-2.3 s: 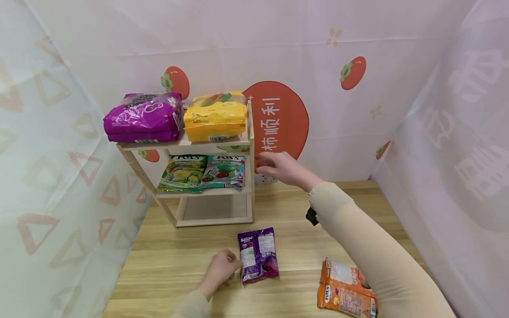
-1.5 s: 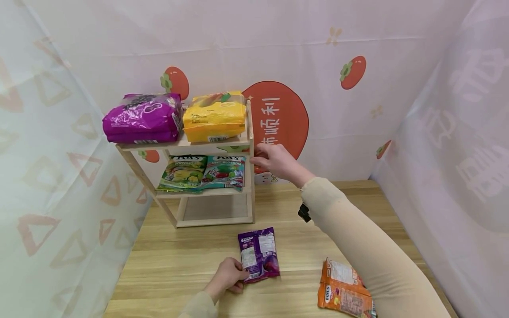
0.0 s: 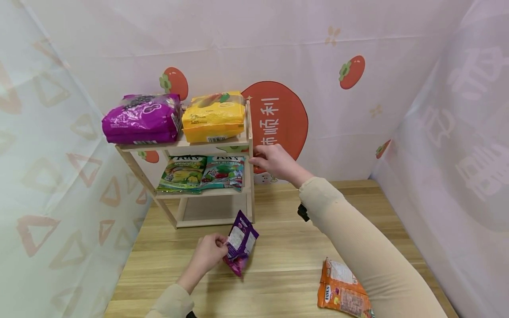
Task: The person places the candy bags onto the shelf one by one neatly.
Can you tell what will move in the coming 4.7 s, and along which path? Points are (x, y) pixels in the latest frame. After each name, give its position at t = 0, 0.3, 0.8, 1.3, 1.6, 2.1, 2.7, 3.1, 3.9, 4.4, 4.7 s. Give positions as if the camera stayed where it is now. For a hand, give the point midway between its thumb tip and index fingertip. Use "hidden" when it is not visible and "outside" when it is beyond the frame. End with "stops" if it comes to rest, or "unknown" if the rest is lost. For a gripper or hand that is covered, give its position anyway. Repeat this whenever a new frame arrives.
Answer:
small purple Fox's candy bag: (241, 243) (242, 241) (252, 242) (256, 247) (256, 256) (257, 256) (257, 257) (256, 260) (248, 260) (237, 253) (234, 247)
left hand: (222, 249) (224, 248) (234, 256) (243, 266) (240, 264) (236, 249) (237, 250) (236, 256) (229, 258) (222, 251) (217, 247)

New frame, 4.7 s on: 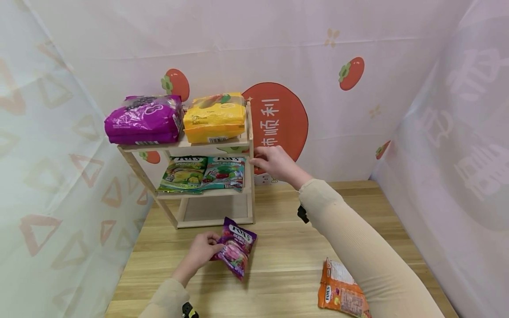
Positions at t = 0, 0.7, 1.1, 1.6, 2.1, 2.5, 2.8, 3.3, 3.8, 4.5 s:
small purple Fox's candy bag: (235, 247) (222, 234) (215, 230) (204, 227) (198, 225) (197, 224) (196, 225) (196, 226) (196, 225) (199, 222)
left hand: (217, 246) (205, 235) (197, 231) (188, 228) (181, 227) (178, 226) (176, 227) (176, 229) (178, 234) (188, 236)

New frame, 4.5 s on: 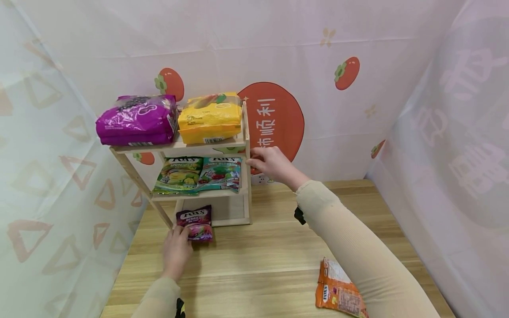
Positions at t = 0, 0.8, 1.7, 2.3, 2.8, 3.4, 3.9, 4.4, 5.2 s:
small purple Fox's candy bag: (195, 223) (195, 219) (195, 214) stops
left hand: (184, 238) (183, 231) (181, 224) (183, 224) (181, 229) (169, 222) (151, 212) (148, 202) (140, 189)
right hand: (243, 163) (242, 162) (243, 163) (242, 163) (242, 163) (242, 161) (246, 166) (266, 183) (290, 212)

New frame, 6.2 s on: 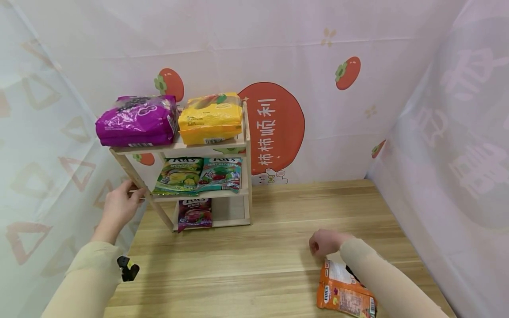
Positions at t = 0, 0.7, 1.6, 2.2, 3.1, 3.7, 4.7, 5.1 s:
orange Fox's candy bag: (347, 289) (347, 289) (344, 284) (321, 261) (279, 228) (282, 234) (284, 240) (284, 240)
right hand: (314, 257) (322, 270) (321, 263) (304, 238) (288, 231) (292, 245) (287, 248) (280, 241)

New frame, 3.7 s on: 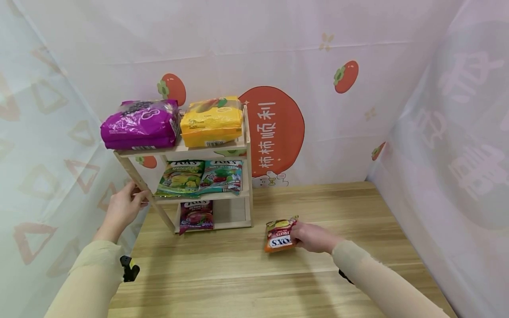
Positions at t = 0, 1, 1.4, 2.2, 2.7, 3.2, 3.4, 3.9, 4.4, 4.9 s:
orange Fox's candy bag: (282, 235) (284, 241) (284, 241) (285, 242) (285, 247) (287, 250) (287, 250) (288, 250) (288, 253) (282, 262)
right hand: (293, 246) (287, 250) (280, 243) (284, 245) (289, 246) (288, 244) (290, 237) (289, 239) (295, 248) (294, 257)

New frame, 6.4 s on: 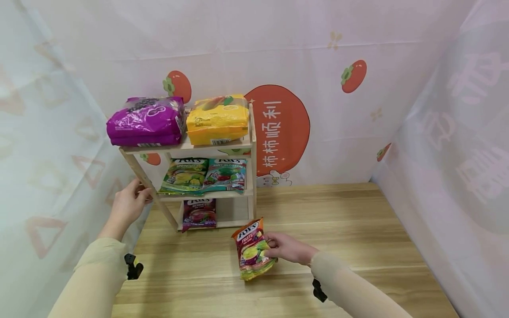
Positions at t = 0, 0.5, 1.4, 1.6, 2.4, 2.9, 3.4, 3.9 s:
orange Fox's candy bag: (254, 250) (243, 240) (239, 228) (239, 227) (238, 224) (237, 215) stops
right hand: (258, 250) (245, 240) (246, 228) (247, 230) (246, 232) (246, 225) (244, 222) unknown

